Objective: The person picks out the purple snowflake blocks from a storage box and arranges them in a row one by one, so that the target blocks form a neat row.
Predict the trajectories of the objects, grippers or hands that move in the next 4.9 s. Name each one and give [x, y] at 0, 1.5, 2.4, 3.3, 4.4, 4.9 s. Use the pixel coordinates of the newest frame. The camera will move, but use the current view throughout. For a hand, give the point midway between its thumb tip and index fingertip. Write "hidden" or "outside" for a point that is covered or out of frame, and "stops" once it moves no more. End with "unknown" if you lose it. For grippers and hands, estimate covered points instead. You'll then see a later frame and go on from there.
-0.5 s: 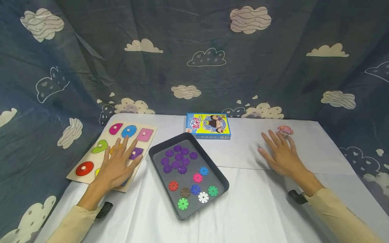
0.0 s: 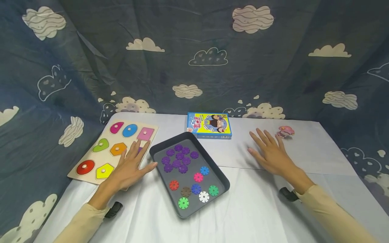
right hand: [254, 140] [205, 146] [197, 153] [197, 156] [200, 157] [201, 148]

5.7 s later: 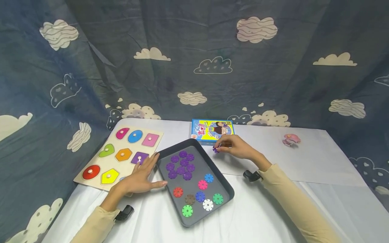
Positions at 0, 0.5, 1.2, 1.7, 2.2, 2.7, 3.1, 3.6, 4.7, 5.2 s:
right hand: [222, 149] [226, 153] [225, 153] [224, 154] [223, 155] [224, 154] [224, 152] [223, 148] [204, 150] [197, 156]

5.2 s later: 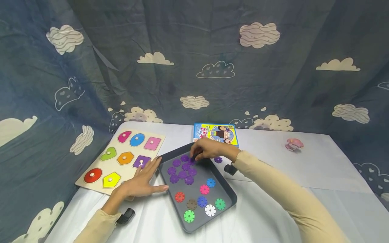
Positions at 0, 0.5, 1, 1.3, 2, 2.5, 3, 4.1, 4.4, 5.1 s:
purple snowflake block: [192, 161] [191, 162] [192, 162] [192, 161] [192, 162] [193, 162] [194, 162] [211, 154] [217, 154] [227, 160]
right hand: [199, 159] [196, 163] [197, 163] [198, 162] [199, 163] [199, 164] [199, 162] [216, 153] [222, 153] [232, 158]

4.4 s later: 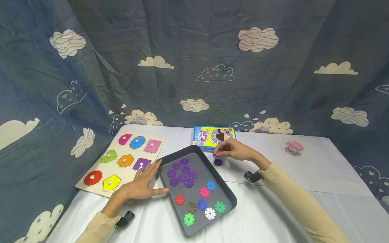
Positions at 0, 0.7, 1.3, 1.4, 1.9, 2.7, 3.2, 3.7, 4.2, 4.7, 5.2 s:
purple snowflake block: [216, 156] [227, 162] stops
right hand: [221, 155] [232, 161] [232, 160] [231, 160] [231, 161] [231, 162] [231, 162] [231, 163] [230, 163] [231, 162] [230, 159]

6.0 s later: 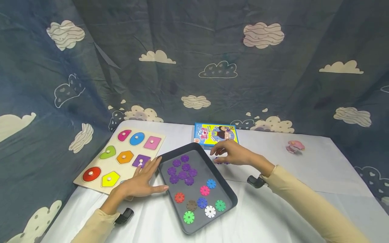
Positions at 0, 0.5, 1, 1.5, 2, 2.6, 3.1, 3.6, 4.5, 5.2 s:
purple snowflake block: [193, 173] [193, 173] [193, 173] [193, 173] [193, 173] [193, 173] [192, 172] [192, 172] [192, 172] [206, 158]
right hand: [218, 159] [211, 158] [203, 165] [199, 171] [200, 173] [201, 174] [200, 175] [200, 175] [198, 172] [210, 160]

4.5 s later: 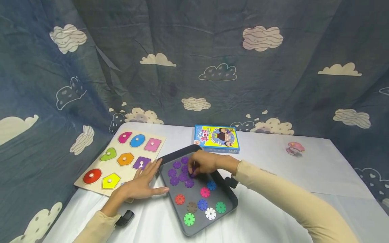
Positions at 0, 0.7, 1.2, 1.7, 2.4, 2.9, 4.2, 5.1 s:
purple snowflake block: [192, 173] [206, 160] [224, 157] [236, 161] stops
right hand: [199, 174] [210, 162] [229, 159] [241, 160] [242, 161] [241, 161] [240, 162] [234, 156]

